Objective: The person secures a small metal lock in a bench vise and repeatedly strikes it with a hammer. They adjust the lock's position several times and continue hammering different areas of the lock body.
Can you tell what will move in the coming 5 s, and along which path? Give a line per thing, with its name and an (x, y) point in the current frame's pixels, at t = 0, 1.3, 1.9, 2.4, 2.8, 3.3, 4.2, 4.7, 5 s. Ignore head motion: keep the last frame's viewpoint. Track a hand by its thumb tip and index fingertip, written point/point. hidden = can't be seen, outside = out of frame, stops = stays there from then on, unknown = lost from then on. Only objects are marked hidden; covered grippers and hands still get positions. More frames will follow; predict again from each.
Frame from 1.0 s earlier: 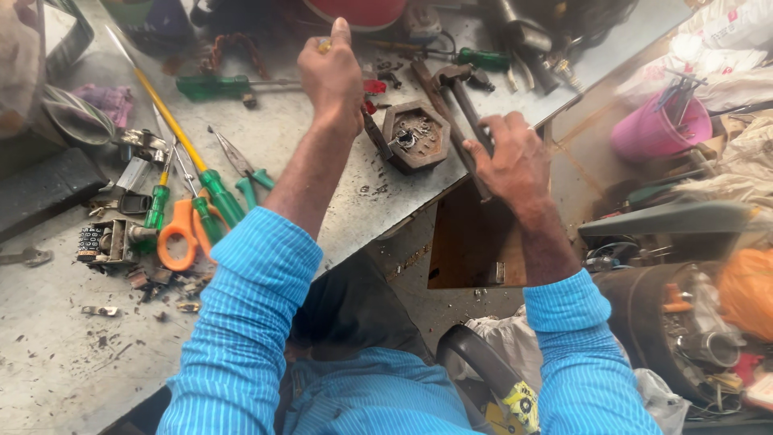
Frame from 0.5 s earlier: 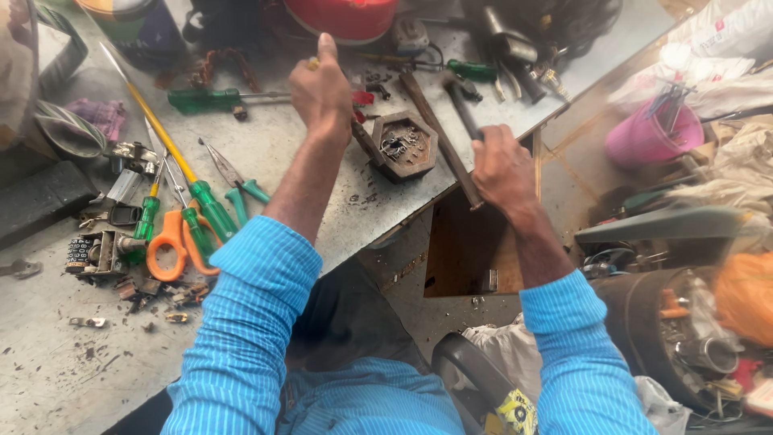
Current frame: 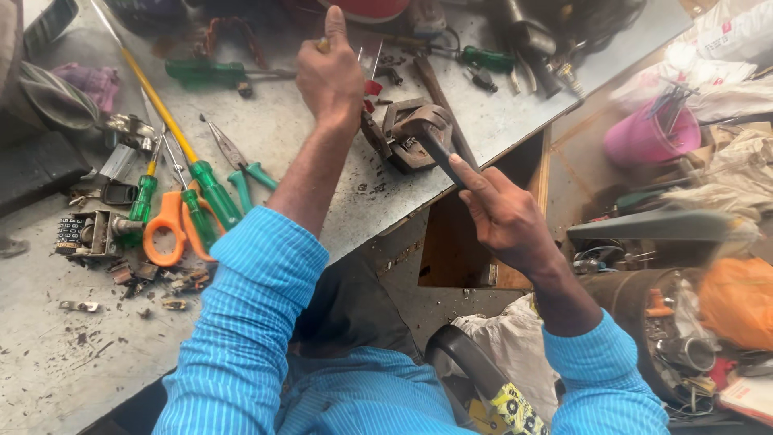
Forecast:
claw hammer with dark handle: (440, 152) (452, 153) (445, 155) (456, 142) (481, 114) (457, 91) stops
red-handled soldering iron: (368, 118) (368, 118) (368, 118) (368, 118) (368, 118) (368, 118) (368, 118) (358, 104) (354, 101)
left hand: (330, 12)/(342, 52) (344, 24)/(339, 35) (339, 32)/(342, 46) (339, 40)/(329, 33) (337, 47)/(331, 38) (341, 50)/(335, 39) (346, 49)/(338, 34) (331, 34)/(336, 39) (331, 26)/(340, 30)
right hand: (462, 196)/(454, 155) (485, 195)/(485, 145) (474, 194)/(470, 155) (482, 186)/(474, 147) (496, 159)/(493, 121) (436, 135)/(423, 115) (417, 113)/(418, 111) (411, 136)/(394, 123) (416, 131)/(401, 123)

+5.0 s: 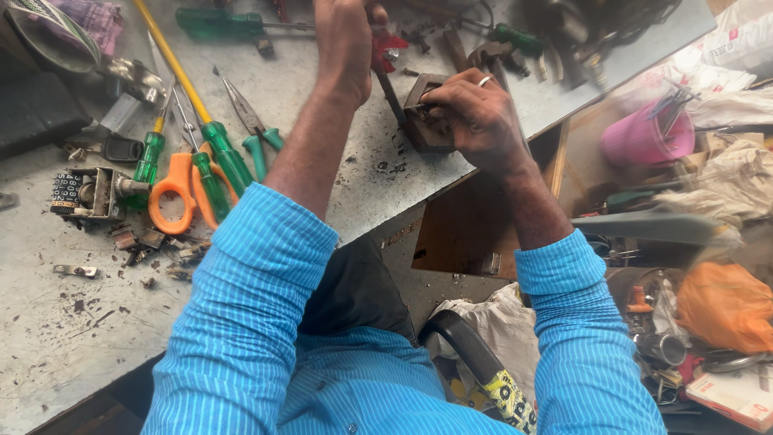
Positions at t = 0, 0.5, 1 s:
left hand: outside outside/(387, 0) outside/(369, 7)

